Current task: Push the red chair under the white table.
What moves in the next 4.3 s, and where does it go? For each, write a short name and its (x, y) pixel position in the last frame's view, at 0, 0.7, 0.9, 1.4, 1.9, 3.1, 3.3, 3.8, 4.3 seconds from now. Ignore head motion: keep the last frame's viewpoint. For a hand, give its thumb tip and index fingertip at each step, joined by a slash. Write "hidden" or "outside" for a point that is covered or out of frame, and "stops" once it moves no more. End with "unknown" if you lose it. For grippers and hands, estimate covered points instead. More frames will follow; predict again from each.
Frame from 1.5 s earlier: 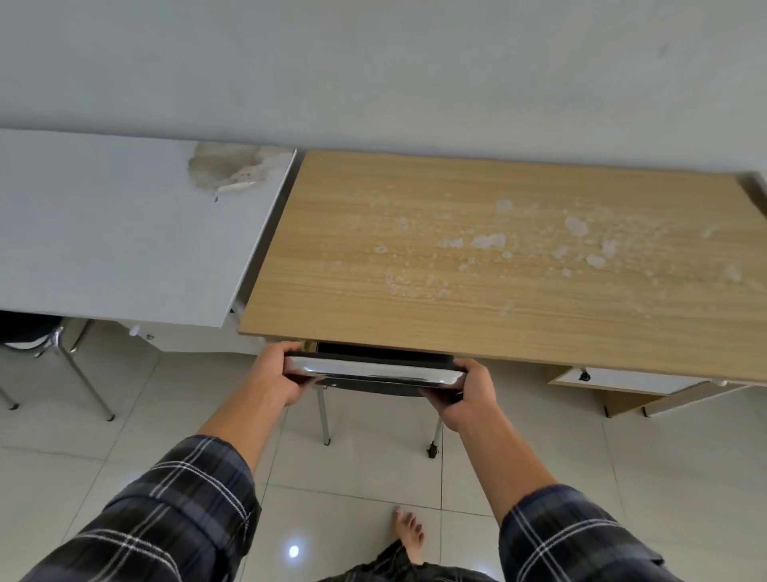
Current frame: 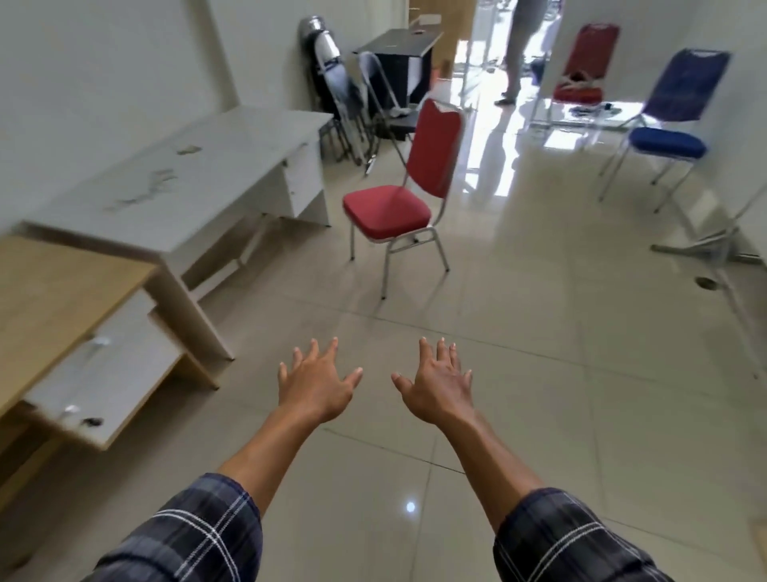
left hand: (360, 365)/(331, 333) (490, 240)/(473, 220) (505, 216)/(491, 197) (531, 171)/(516, 158) (525, 135)/(509, 126) (469, 95)/(452, 89) (457, 100)/(440, 98) (442, 100)/(451, 116) (455, 121)/(458, 132)
right hand: (395, 370)/(427, 334) (513, 249)/(542, 239) (520, 234)/(549, 227) (543, 176)/(563, 171) (538, 140)/(551, 133) (485, 96)/(479, 89) (470, 99)/(461, 92) (439, 99)/(428, 105) (422, 103)/(417, 113)

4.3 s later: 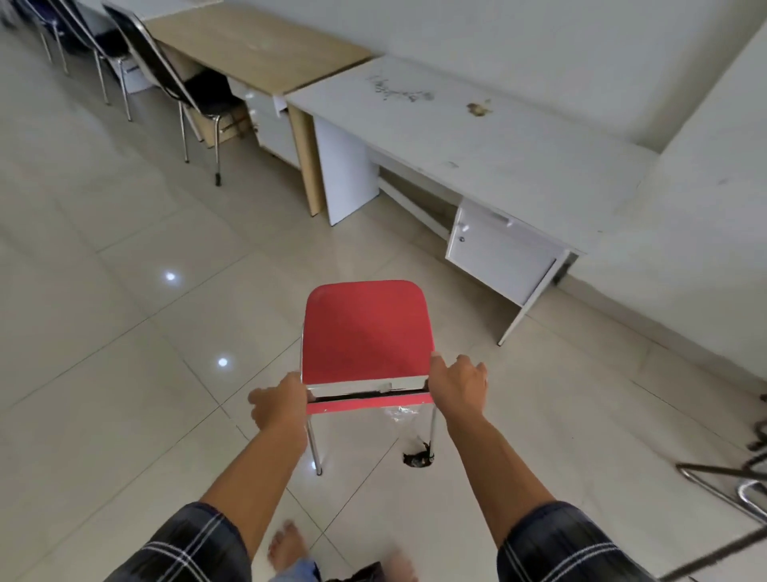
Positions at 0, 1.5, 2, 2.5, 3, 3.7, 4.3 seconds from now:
red chair with chrome frame: (368, 358) (356, 295) (362, 250) (366, 222) (359, 206) (363, 203) (358, 192)
left hand: (294, 384)/(277, 392) (272, 252)/(273, 249) (291, 187)/(294, 184) (307, 140)/(311, 136) (303, 101)/(304, 95) (306, 95)/(309, 97) (321, 89)/(322, 95)
right hand: (435, 353)/(451, 365) (381, 254)/(379, 260) (383, 193)/(381, 198) (387, 152)/(388, 164) (357, 124)/(363, 140) (355, 123)/(359, 137) (359, 116)/(354, 118)

